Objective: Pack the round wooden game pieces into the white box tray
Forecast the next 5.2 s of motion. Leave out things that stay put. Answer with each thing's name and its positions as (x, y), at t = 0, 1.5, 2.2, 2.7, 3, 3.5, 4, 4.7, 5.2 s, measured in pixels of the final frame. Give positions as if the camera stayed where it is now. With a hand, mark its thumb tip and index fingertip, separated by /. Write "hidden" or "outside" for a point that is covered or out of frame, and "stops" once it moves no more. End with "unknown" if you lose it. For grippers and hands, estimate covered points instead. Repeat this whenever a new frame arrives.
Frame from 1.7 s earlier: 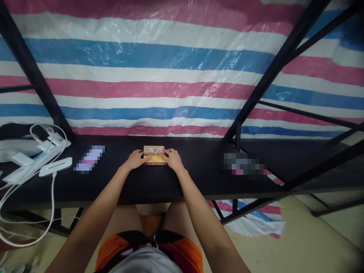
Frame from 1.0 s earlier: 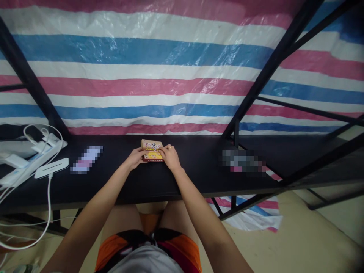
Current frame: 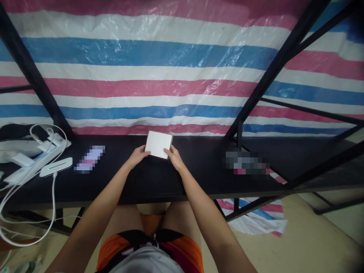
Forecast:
yellow printed box lid: (160, 145) (162, 147) (156, 156) (155, 151) (156, 149) (159, 152) (157, 148) (156, 148) (155, 151)
white box tray with game pieces: (159, 144) hidden (156, 152) (155, 148) hidden hidden hidden hidden hidden
left hand: (152, 152)/(151, 145) (156, 154)/(157, 147) (149, 155)/(150, 149) (151, 153)/(149, 146) (150, 147)/(151, 151) (146, 144)/(147, 152) (146, 146)/(150, 147) (149, 154)/(152, 155) (148, 151)/(148, 152)

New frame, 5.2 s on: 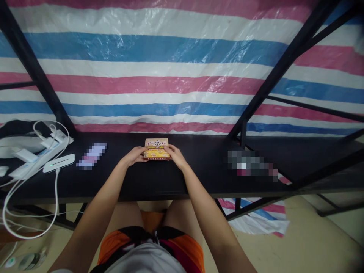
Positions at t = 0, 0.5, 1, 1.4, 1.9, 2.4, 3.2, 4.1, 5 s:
yellow printed box lid: (156, 149) (154, 155) (154, 155) (154, 154) (156, 150) (158, 143) (160, 138) (153, 133) (151, 140)
folded red-and-white game sheet: hidden hidden hidden hidden hidden (152, 158) (152, 158) (152, 158) (166, 148)
left hand: (149, 149)/(150, 150) (149, 153)/(144, 158) (149, 150)/(144, 158) (146, 146)/(142, 157) (144, 142)/(143, 151) (145, 140)/(145, 137) (146, 142)/(148, 135) (143, 137)/(145, 137) (143, 143)/(145, 147)
right hand: (165, 147)/(163, 145) (160, 153)/(161, 155) (161, 152)/(160, 154) (162, 150)/(161, 152) (165, 147)/(162, 147) (169, 145)/(169, 140) (169, 145)/(172, 136) (164, 140)/(162, 138) (171, 147)/(174, 140)

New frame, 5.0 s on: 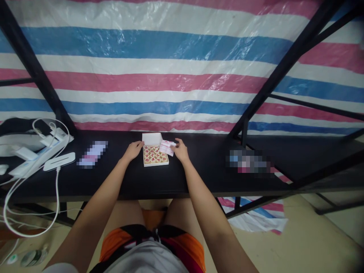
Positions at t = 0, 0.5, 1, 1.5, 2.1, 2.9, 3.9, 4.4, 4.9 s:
left hand: (144, 142)/(146, 146) (144, 142)/(146, 146) (143, 142)/(146, 146) (141, 144)/(141, 148) (143, 146)/(143, 152) (144, 147)/(143, 153) (144, 147)/(143, 152) (144, 148)/(144, 153) (138, 146)/(144, 139)
right hand: (172, 146)/(175, 139) (173, 148)/(173, 148) (174, 148)/(171, 145) (170, 147)/(168, 146) (166, 148)/(164, 151) (166, 147)/(164, 150) (165, 145)/(163, 145) (161, 147)/(160, 145) (171, 148)/(171, 149)

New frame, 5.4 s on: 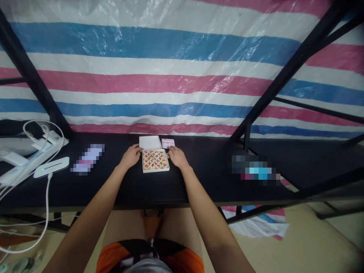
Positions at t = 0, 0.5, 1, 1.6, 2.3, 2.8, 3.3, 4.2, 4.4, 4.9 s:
right hand: (171, 150)/(167, 148) (170, 155)/(169, 153) (168, 156)/(167, 152) (161, 156)/(160, 154) (178, 153)/(177, 154) (171, 154)/(169, 151) (168, 153)/(167, 151) (161, 161)/(161, 158) (161, 161)/(161, 159) (165, 153)/(165, 153)

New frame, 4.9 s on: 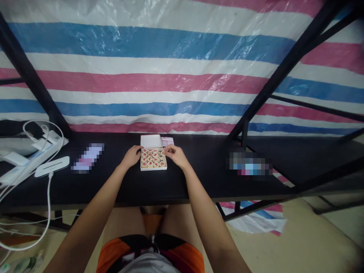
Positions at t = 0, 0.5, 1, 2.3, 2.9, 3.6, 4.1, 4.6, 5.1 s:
round wooden game piece: (165, 151) (177, 149) (174, 148) hidden (174, 149) hidden hidden (174, 148) (174, 148)
right hand: (164, 151)/(165, 152) (181, 148)/(179, 149) (174, 152)/(170, 147) (169, 153)/(166, 149) (177, 152)/(171, 149) (166, 152)/(165, 150) (165, 150)/(166, 148) (159, 159)/(159, 154) (160, 163)/(161, 161)

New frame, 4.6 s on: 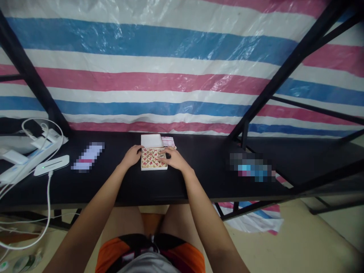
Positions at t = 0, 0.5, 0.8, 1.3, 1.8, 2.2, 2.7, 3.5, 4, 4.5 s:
round wooden game piece: hidden hidden (164, 159) (164, 158) (182, 147) (179, 149) stops
right hand: (160, 159)/(159, 154) (161, 164)/(162, 161) (161, 159)/(164, 159) (162, 162)/(161, 160) (181, 148)/(183, 144) (180, 151)/(177, 149) (169, 151)/(165, 151) (164, 157)/(158, 156) (164, 157)/(157, 154) (160, 158)/(157, 158)

